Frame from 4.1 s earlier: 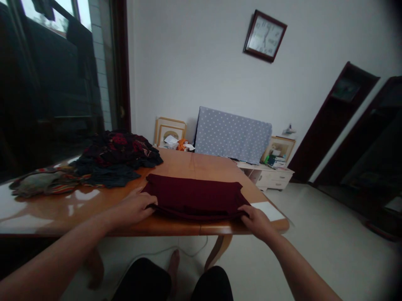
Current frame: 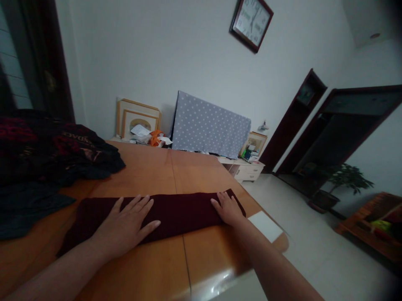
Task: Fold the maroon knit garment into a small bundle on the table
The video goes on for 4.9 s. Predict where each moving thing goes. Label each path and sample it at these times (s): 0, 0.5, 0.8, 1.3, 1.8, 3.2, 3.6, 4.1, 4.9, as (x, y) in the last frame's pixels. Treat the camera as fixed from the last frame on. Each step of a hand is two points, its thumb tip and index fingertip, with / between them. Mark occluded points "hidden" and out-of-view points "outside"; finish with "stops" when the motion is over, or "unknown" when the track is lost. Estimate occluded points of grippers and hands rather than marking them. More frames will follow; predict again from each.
maroon knit garment: (170, 215) (170, 215) (170, 215) (170, 215) (170, 215) (170, 215) (170, 215) (170, 215) (192, 217)

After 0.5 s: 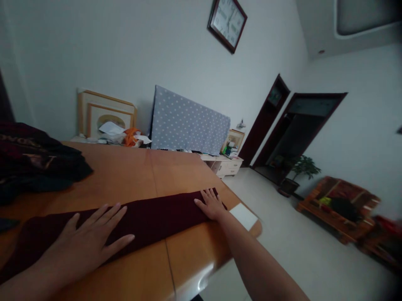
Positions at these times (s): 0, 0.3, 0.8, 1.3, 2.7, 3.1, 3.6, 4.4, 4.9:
maroon knit garment: (144, 222) (144, 222) (144, 222) (144, 222) (144, 222) (144, 222) (144, 222) (174, 221) (175, 221)

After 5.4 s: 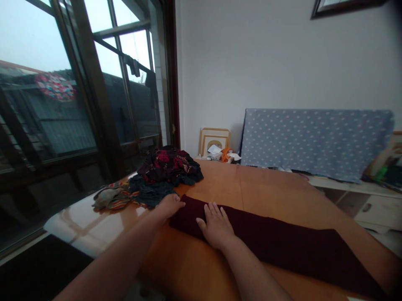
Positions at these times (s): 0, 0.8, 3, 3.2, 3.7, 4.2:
maroon knit garment: (258, 237) (233, 225) stops
left hand: (188, 203)/(181, 205) (198, 216)/(199, 205) unknown

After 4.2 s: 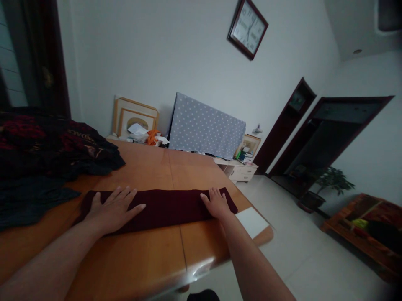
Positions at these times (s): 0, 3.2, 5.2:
maroon knit garment: (165, 208) (175, 209) (175, 221)
left hand: (142, 207)/(136, 192) (81, 247)/(102, 226) (97, 200)/(91, 202)
right hand: (202, 197)/(209, 190) (233, 215)/(226, 206) unknown

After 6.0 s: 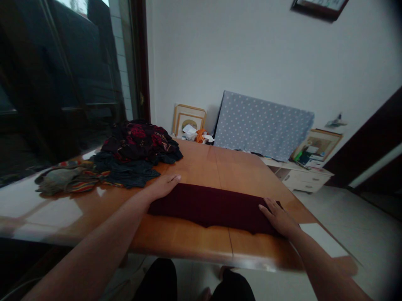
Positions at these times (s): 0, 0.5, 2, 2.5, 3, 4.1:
maroon knit garment: (217, 207) (217, 207) (217, 207) (217, 207) (217, 207) (210, 202)
left hand: (181, 179)/(181, 183) (160, 174)/(161, 180) (222, 202)/(223, 194) (221, 202)/(222, 193) (223, 207)/(221, 192) (222, 207)/(220, 192)
right hand: (262, 211)/(260, 203) (263, 217)/(259, 209) (259, 205)/(264, 197) (235, 202)/(237, 192) (236, 202)/(241, 191) (288, 220)/(292, 223)

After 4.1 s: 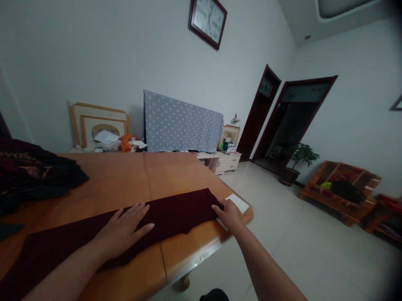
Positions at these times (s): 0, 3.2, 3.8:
maroon knit garment: (141, 226) (146, 227) (122, 236)
right hand: (215, 205)/(219, 206) (208, 196)/(206, 195) (173, 213)/(169, 206)

